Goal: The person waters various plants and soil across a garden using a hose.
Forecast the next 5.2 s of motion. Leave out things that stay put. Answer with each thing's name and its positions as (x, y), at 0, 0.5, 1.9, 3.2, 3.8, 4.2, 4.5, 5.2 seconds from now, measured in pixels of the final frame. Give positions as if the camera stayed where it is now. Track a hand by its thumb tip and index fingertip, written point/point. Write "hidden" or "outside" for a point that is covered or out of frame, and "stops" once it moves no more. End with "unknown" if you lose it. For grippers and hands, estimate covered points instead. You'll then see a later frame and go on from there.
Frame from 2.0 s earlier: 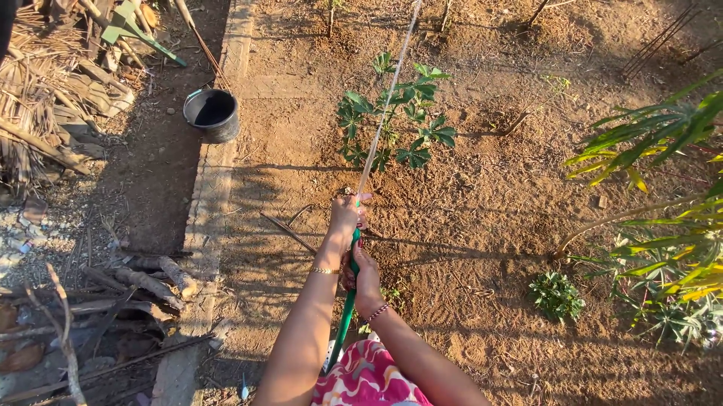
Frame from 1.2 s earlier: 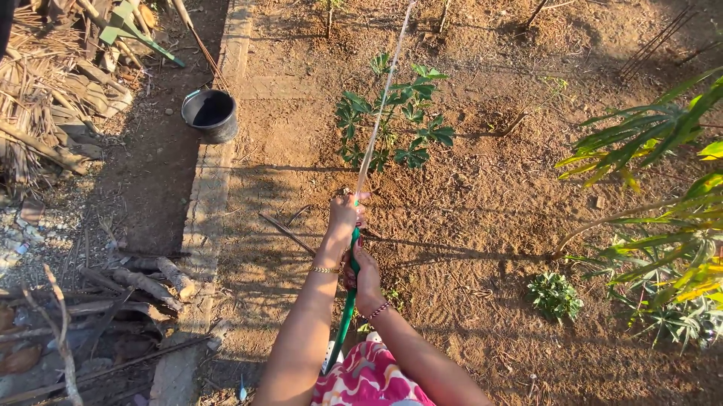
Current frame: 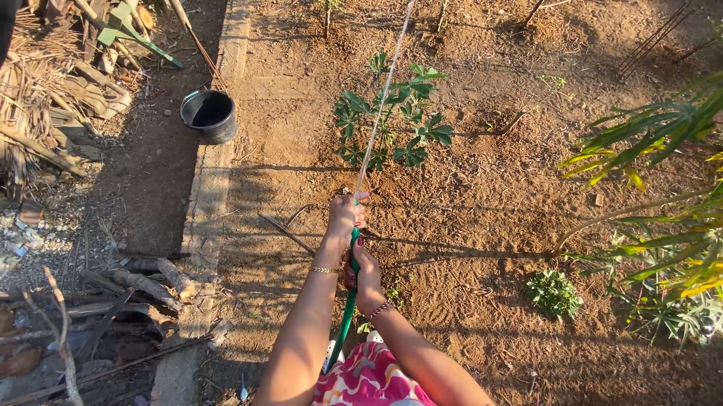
green garden hose: (350, 300) (352, 300) (366, 295) stops
left hand: (352, 192)/(370, 195) (364, 190)/(380, 196) (387, 192)/(401, 195) (385, 194)/(383, 183) stops
right hand: (357, 245)/(350, 259) (363, 244)/(355, 256) (381, 243)/(371, 254) stops

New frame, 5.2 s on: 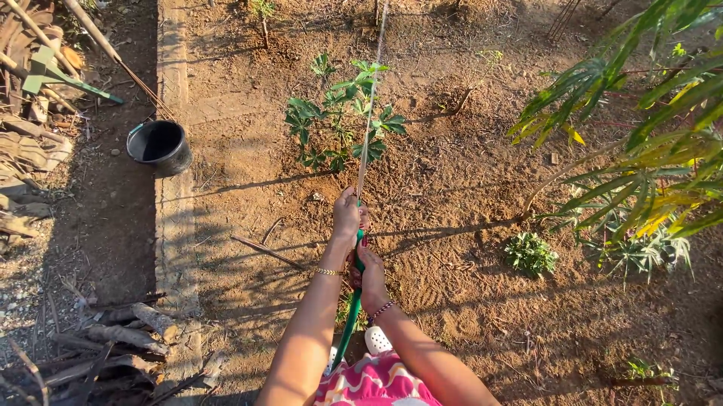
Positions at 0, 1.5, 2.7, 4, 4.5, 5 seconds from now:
green garden hose: (356, 301) (354, 302) (347, 309) stops
left hand: (353, 196)/(354, 187) (384, 203)/(386, 194) (366, 214)/(371, 220) (350, 213)/(356, 212) stops
right hand: (361, 247)/(354, 259) (368, 248)/(362, 259) (355, 258)/(349, 271) (349, 256)/(342, 267) stops

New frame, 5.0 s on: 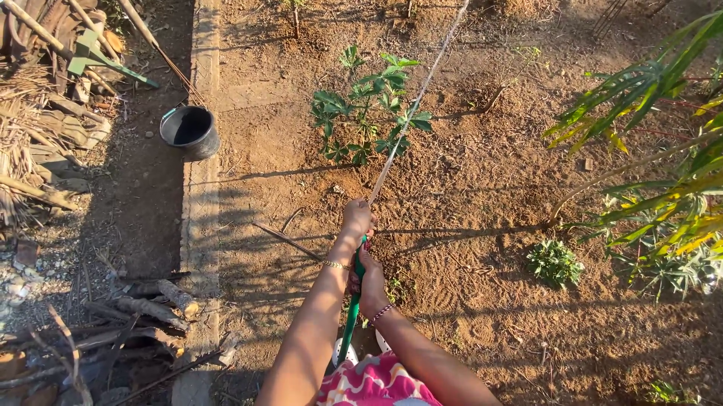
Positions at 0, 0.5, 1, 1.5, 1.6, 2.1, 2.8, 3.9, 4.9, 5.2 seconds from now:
green garden hose: (355, 306) (355, 306) (357, 307) (357, 308) (356, 308) (356, 309) (357, 305) (371, 316) (381, 336) (397, 339)
left hand: (367, 208)/(373, 208) (366, 202)/(379, 210) (379, 208)/(386, 222) (384, 209)/(391, 223) (385, 209)/(392, 225) (392, 214)/(396, 231) (392, 223)/(398, 229) (413, 283)/(415, 280) (420, 278)/(420, 293) (437, 270)/(436, 283)
right hand: (362, 251)/(354, 262) (369, 249)/(358, 263) (370, 256)/(365, 265) (373, 254)/(364, 262) (374, 253)/(362, 257) (376, 257)/(362, 255) (380, 260)/(365, 257) (396, 287)/(381, 280) (444, 324)/(421, 321) (486, 356)/(469, 350)

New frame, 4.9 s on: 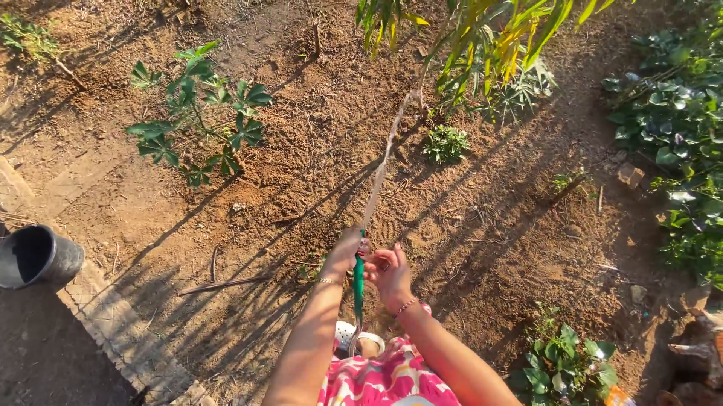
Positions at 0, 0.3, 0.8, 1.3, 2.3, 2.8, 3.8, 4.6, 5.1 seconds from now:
green garden hose: (358, 290) (372, 282) (349, 262) (327, 252) (319, 250) (322, 253) (328, 260) (395, 312) (455, 354)
left hand: (358, 223)/(366, 234) (366, 207)/(371, 217) (353, 184)/(359, 194) (337, 181)/(340, 185) (321, 181)/(328, 193) (319, 187)/(325, 195) (331, 194)/(337, 203) (435, 258)/(434, 272) (505, 309)/(504, 323)
right hand: (398, 244)/(380, 254) (440, 244)/(427, 249) (428, 251)/(420, 256) (397, 234)/(390, 238) (371, 220)/(363, 225) (377, 232)/(370, 236) (387, 243)/(379, 246) (450, 296)/(442, 296) (581, 320)/(588, 306)

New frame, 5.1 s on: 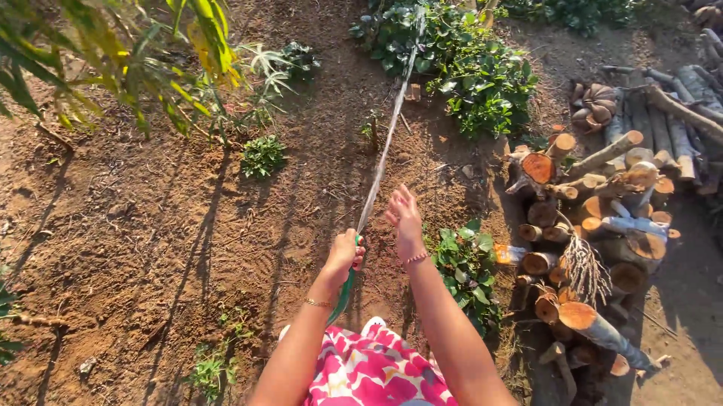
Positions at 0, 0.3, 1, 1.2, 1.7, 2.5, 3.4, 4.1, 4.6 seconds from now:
green garden hose: (345, 292) (381, 280) (365, 228) (348, 212) (334, 177) (367, 118) (349, 50) outside outside
left hand: (355, 232)/(360, 242) (396, 223)/(400, 235) (366, 174)/(372, 186) (342, 160)/(350, 171) (320, 131)/(329, 140) (341, 80)/(351, 86) (323, 11)/(331, 17) outside outside
right hand: (397, 200)/(399, 188) (415, 175)/(419, 165) (387, 157)/(386, 146) (363, 149)/(361, 137) (338, 127)/(334, 119) (378, 62)/(371, 58) (369, 78)/(356, 83) (365, 20)/(356, 32) (379, 18)/(376, 26)

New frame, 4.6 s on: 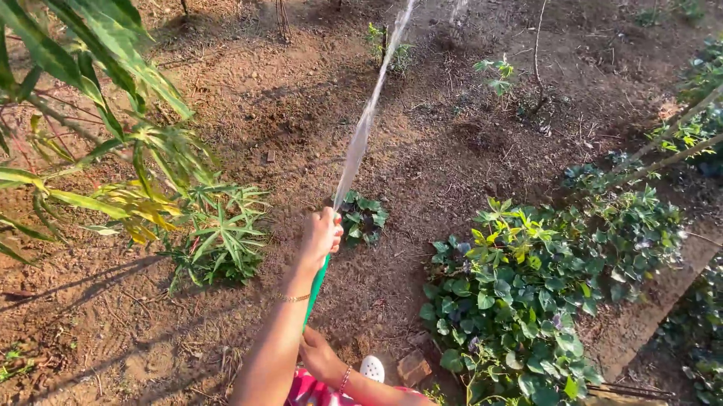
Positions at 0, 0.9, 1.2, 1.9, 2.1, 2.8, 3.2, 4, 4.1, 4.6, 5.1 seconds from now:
green garden hose: (317, 283) (277, 294) outside outside (333, 295) (385, 292) (388, 295) stops
left hand: (332, 211)/(339, 225) (297, 224)/(301, 239) (227, 220)/(237, 238) (327, 234)/(332, 254) (364, 222)/(369, 241) (445, 205)/(446, 225) (437, 207)/(440, 225) (441, 219)/(439, 236) (438, 220)/(438, 236) (437, 219)/(435, 236) (443, 218)/(443, 235)
right hand: (291, 335)/(282, 335) (264, 383)/(272, 361) (301, 401)/(308, 382) (265, 320)/(258, 323) (308, 296)/(298, 301) (361, 293)/(368, 309) (364, 299)/(373, 317) (358, 300)/(363, 314) (357, 301)/(362, 315) (357, 301)/(362, 315) (364, 303)/(371, 318)

